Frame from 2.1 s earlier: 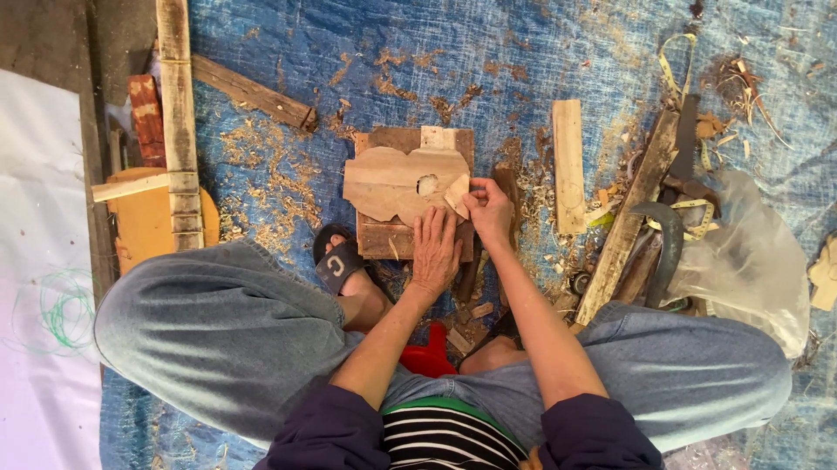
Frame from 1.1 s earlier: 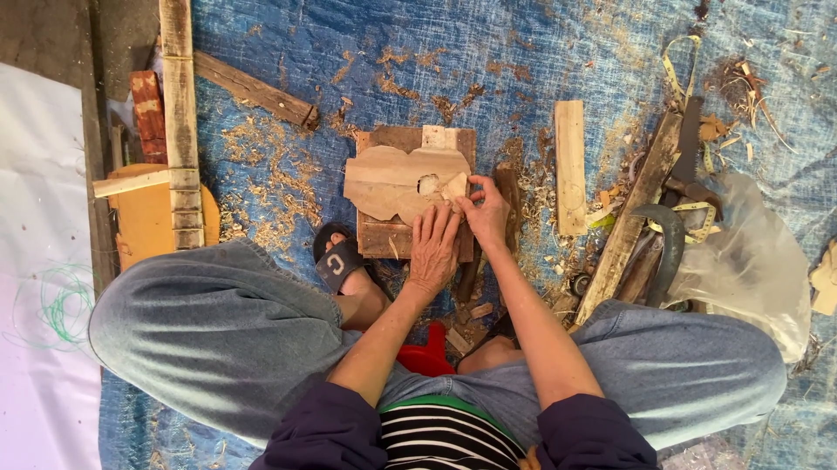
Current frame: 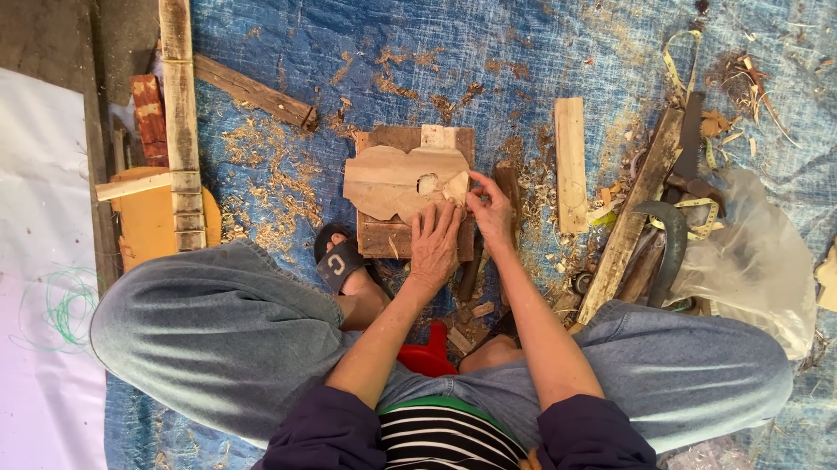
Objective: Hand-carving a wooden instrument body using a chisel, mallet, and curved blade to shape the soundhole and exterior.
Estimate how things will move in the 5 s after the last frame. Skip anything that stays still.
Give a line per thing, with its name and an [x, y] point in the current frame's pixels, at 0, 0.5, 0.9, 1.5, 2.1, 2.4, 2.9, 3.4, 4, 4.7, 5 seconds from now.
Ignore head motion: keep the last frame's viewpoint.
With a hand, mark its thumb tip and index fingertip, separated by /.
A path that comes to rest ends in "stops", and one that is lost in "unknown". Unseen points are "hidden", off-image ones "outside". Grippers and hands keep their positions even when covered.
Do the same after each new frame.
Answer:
guitar-shaped wooden body with soundhole: [405, 183] [405, 182] [407, 183] [406, 185] [395, 185] [338, 152] [343, 158] stops
small pale wood piece: [456, 188] [456, 186] [455, 189] [453, 191] [458, 197] [466, 185] [446, 191] [472, 170] [469, 163] [444, 141] [448, 141]
curved billhook with long wooden handle: [660, 287] [660, 287] [660, 287] [660, 287] [660, 287] [660, 287] [660, 287] [660, 287] [657, 305] [550, 208] [500, 199]
left hand: [451, 233]/[460, 204] [452, 233]/[460, 204] [390, 196]/[370, 173] [347, 192]/[339, 185] [338, 191]/[333, 188] [304, 196]/[300, 194] [454, 193]/[450, 177] [475, 174]/[472, 176] [473, 161]/[473, 161] [445, 148]/[449, 139] [442, 148]/[445, 144]
right hand: [470, 194]/[471, 174] [463, 195]/[467, 167] [463, 195]/[465, 164] [460, 195]/[466, 165] [466, 191]/[477, 177] [479, 190]/[481, 180] [467, 198]/[470, 192] [558, 234]/[584, 224] [644, 309]/[669, 315] [536, 209]/[537, 204] [490, 205]/[490, 200]

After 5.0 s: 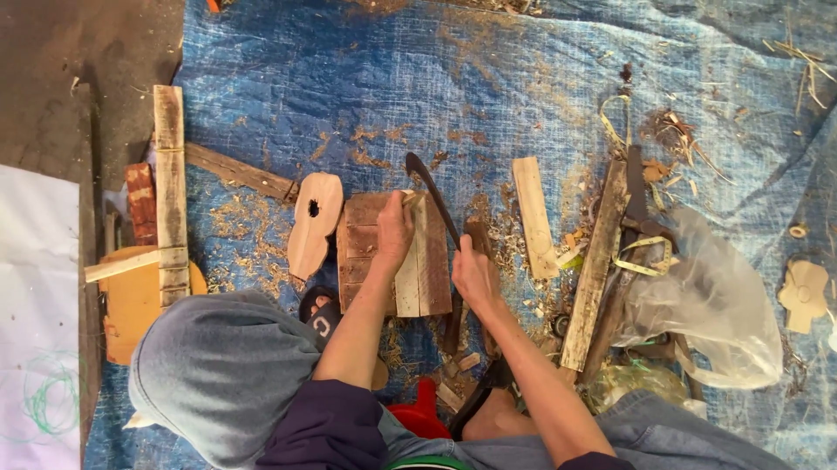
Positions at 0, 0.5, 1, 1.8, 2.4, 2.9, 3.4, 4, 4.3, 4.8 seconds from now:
small pale wood piece: [412, 198] [415, 199] [438, 204] [461, 213] [421, 209] [422, 207] [432, 191] [416, 205] [422, 177] [423, 178]
curved billhook with long wooden handle: [462, 248] [460, 242] [485, 236] [489, 241] [457, 242] [446, 233] [455, 229] [445, 236] [447, 222] [451, 223]
left hand: [407, 205]/[409, 201] [410, 208]/[409, 206] [422, 203]/[434, 204] [465, 220]/[465, 223] [413, 219]/[416, 214] [417, 220]/[418, 215] [403, 211]/[396, 199] [368, 217]/[362, 207] [363, 217]/[356, 208] [353, 216]/[346, 206]
right hand: [458, 253]/[458, 249] [456, 245]/[456, 244] [465, 219]/[468, 217] [473, 220]/[477, 229] [452, 239]/[450, 245] [444, 238]/[449, 234] [453, 231]/[452, 235] [441, 235]/[450, 230] [444, 223]/[449, 224] [448, 224]/[453, 222]

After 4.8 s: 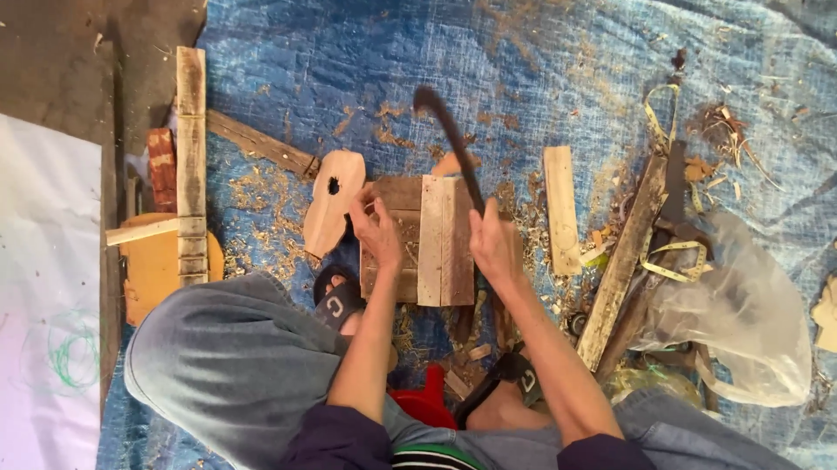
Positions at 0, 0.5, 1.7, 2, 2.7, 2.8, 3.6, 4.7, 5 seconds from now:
small pale wood piece: [452, 164] [458, 190] [446, 188] [445, 188] [453, 189] [452, 191] [455, 193] [466, 194] [473, 194]
curved billhook with long wooden handle: [481, 214] [488, 228] [502, 244] [482, 267] [485, 285] [483, 287] [483, 286] [488, 280] [494, 278]
left hand: [377, 198]/[371, 188] [405, 199]/[397, 187] [436, 195]/[435, 188] [437, 196]/[435, 190] [443, 193]/[443, 188] [444, 194]/[443, 188] [446, 195]/[445, 191] [383, 185]/[380, 173] [445, 198]/[436, 179]
right hand: [474, 214]/[479, 213] [479, 232]/[492, 220] [497, 232]/[490, 232] [460, 252]/[465, 254] [478, 284]/[488, 262] [476, 289]/[487, 265] [478, 294]/[488, 260] [490, 287]/[503, 252] [489, 289]/[496, 255]

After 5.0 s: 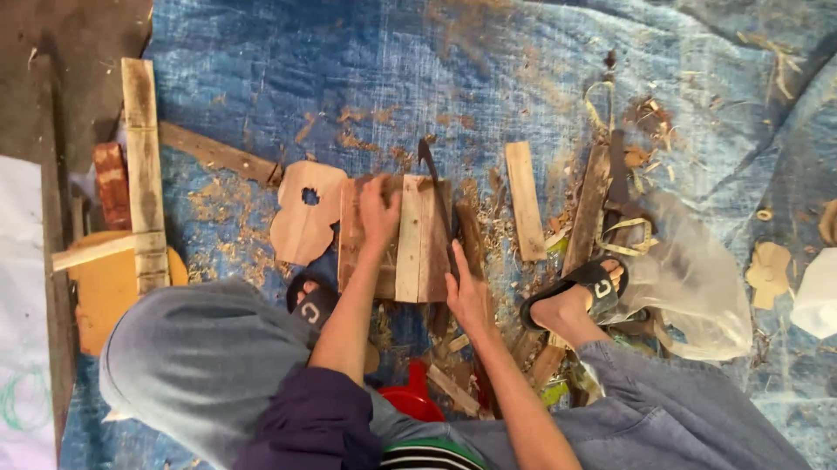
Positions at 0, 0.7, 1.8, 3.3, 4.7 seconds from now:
guitar-shaped wooden body with soundhole: [307, 211] [307, 211] [307, 211] [524, 238] [543, 260]
small pale wood piece: [426, 185] [411, 193] [466, 203] [563, 192] [610, 200]
curved billhook with long wooden handle: [454, 264] [463, 269] [591, 331] stops
left hand: [400, 194]/[389, 176] [403, 183]/[403, 180] [363, 191]/[350, 178] [486, 279]/[481, 278] [498, 299]/[518, 292]
right hand: [451, 275]/[454, 242] [443, 282]/[454, 269] [474, 207]/[468, 210] [527, 212]/[515, 204] [591, 215]/[588, 198]

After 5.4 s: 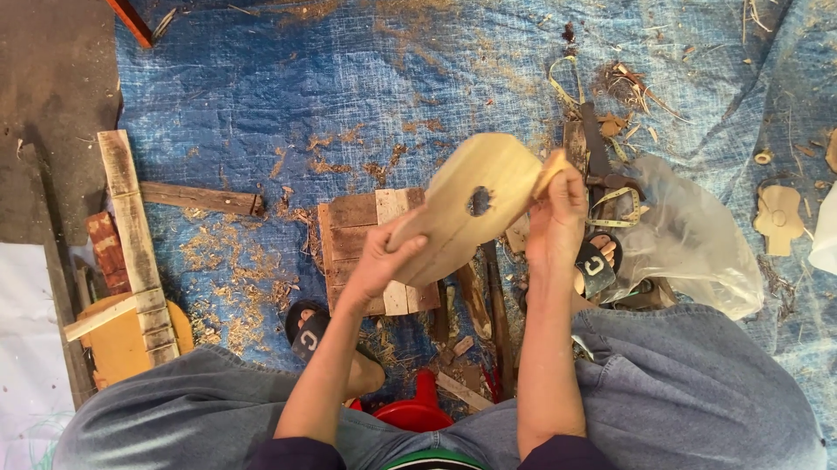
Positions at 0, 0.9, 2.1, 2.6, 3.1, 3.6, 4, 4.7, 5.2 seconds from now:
guitar-shaped wooden body with soundhole: [464, 209] [431, 222] [365, 256] [362, 256] [358, 257] [360, 255] [364, 252] [355, 254] [356, 253]
small pale wood piece: [551, 172] [481, 177] [411, 234] [401, 236] [400, 236] [399, 234] [399, 234] [401, 230] [401, 226]
left hand: [428, 243]/[432, 213] [401, 239]/[401, 224] [344, 251]/[340, 231] [350, 246]/[345, 229] [368, 246]/[367, 232] [372, 241]/[369, 216] [315, 247]/[309, 245] [392, 235]/[378, 211] [409, 240]/[388, 215]
right hand: [568, 177]/[559, 171] [486, 179]/[495, 160] [408, 233]/[416, 226] [420, 229]/[421, 229] [396, 252]/[406, 236] [458, 243]/[460, 237] [417, 243]/[421, 230] [405, 251]/[415, 231] [408, 247]/[414, 231]

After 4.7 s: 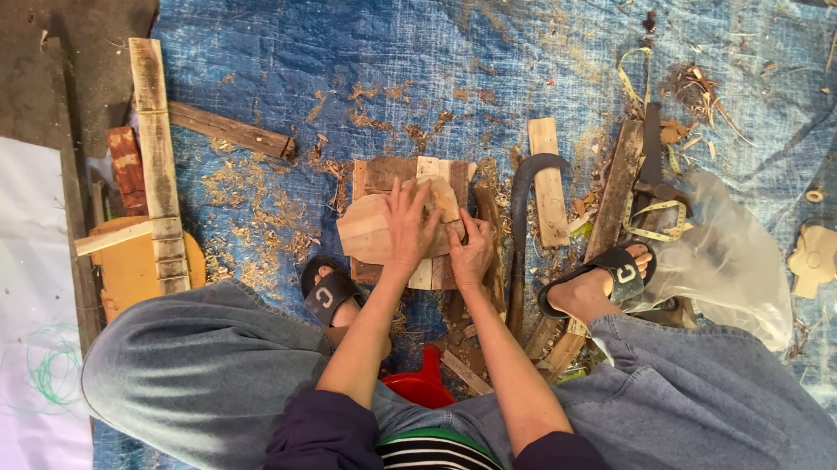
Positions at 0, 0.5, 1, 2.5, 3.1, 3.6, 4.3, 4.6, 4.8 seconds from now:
dark wooden stick mallet: [490, 242] [490, 242] [490, 243] [532, 216] stops
left hand: [438, 208]/[429, 180] [453, 216]/[436, 185] [453, 220]/[437, 192] [341, 203]/[326, 198] [349, 205]/[348, 202] [352, 206]/[350, 203] [352, 210]/[349, 202] [417, 211]/[415, 192] [439, 219]/[437, 195]
right hand: [447, 227]/[462, 208] [451, 223]/[460, 208] [485, 254]/[508, 241] [486, 235]/[505, 228] [439, 216]/[456, 200] [439, 218]/[457, 202] stops

